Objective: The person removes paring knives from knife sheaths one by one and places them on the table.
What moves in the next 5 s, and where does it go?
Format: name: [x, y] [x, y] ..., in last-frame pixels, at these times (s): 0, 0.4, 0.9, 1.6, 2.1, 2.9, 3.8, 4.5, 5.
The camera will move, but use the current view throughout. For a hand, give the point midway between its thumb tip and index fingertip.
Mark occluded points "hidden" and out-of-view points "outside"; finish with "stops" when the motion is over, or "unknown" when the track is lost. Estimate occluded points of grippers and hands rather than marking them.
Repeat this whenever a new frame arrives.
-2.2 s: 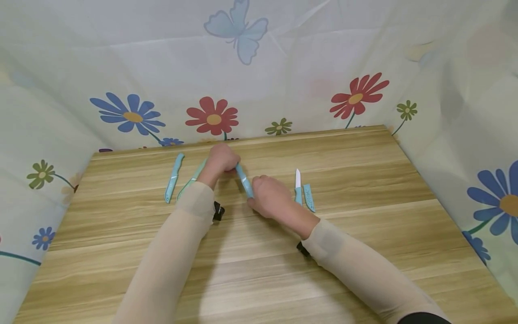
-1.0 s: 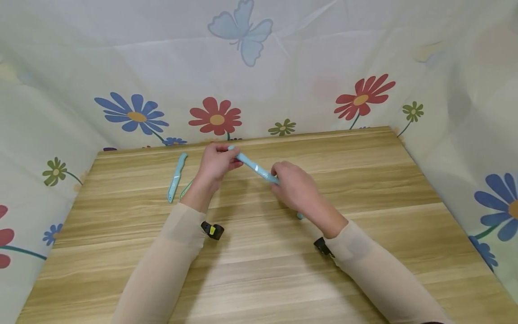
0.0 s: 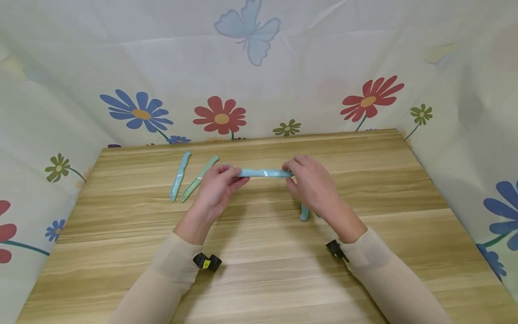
blue paring knife with white blade: [259, 173] [259, 174] [259, 175] [258, 174] [258, 176] [258, 176] [259, 180] [262, 184] [262, 186]
blue knife sheath: [278, 174] [279, 172] [278, 173] [278, 172] [276, 173] [275, 175] [273, 180] [272, 185] [272, 186]
left hand: [234, 168] [235, 171] [234, 171] [243, 168] [249, 176] [247, 177] [250, 181] [252, 185] [251, 186]
right hand: [280, 175] [281, 174] [281, 174] [281, 173] [278, 174] [277, 176] [269, 180] [267, 186] [267, 187]

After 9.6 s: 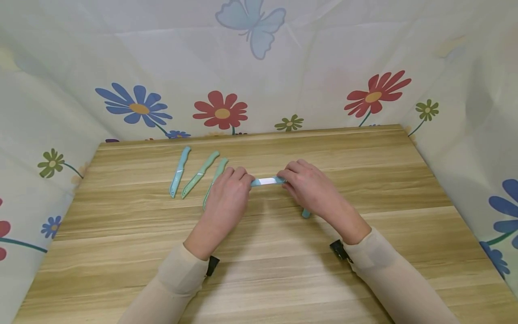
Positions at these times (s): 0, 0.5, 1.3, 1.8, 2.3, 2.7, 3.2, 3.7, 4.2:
right hand: [275, 182] [275, 181] [276, 181] [276, 182] [278, 181] [278, 181] [279, 181] [281, 179] [285, 176]

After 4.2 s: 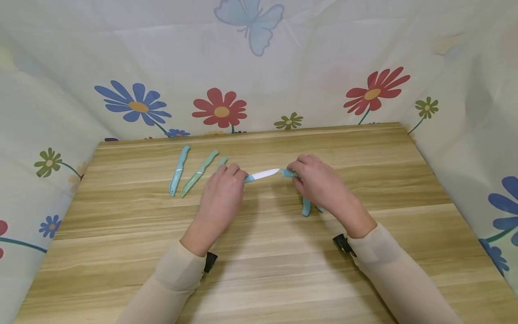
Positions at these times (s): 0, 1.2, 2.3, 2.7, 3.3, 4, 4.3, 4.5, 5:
blue paring knife with white blade: [253, 177] [266, 174] [279, 176] [281, 176] [283, 178] [286, 177] stops
left hand: [239, 179] [253, 183] [266, 187] [270, 188] [272, 188] [275, 187] [275, 187] [275, 188] [278, 192]
right hand: [285, 174] [288, 174] [289, 185] [288, 186] [288, 186] [287, 185] [287, 186] stops

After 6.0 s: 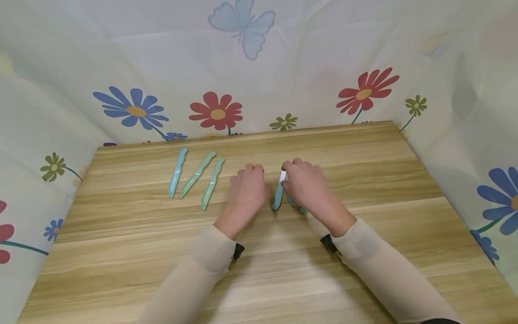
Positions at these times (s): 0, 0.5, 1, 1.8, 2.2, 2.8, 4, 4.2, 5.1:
green sheathed paring knife: [212, 184] [212, 184] [210, 192] [208, 202] [211, 198] [214, 195] [227, 186] [229, 186] [233, 185]
left hand: [259, 178] [242, 176] [223, 169] [216, 163] [217, 164] [216, 162] [216, 165] stops
right hand: [277, 177] [270, 178] [259, 183] [249, 187] [249, 188] [249, 190] [245, 194] [242, 196] [236, 203]

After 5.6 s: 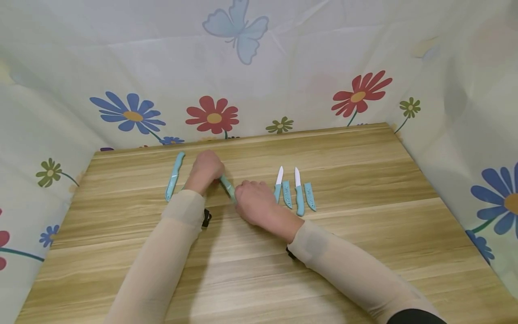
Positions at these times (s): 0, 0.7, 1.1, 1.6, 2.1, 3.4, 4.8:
green sheathed paring knife: [228, 186] [233, 178] [237, 176] [241, 172] [246, 171] [254, 174] hidden
left hand: [212, 171] [215, 164] [212, 156] [213, 158] [213, 162] [222, 171] [230, 168]
right hand: [237, 203] [245, 194] [250, 191] [257, 183] [262, 176] [271, 174] unknown

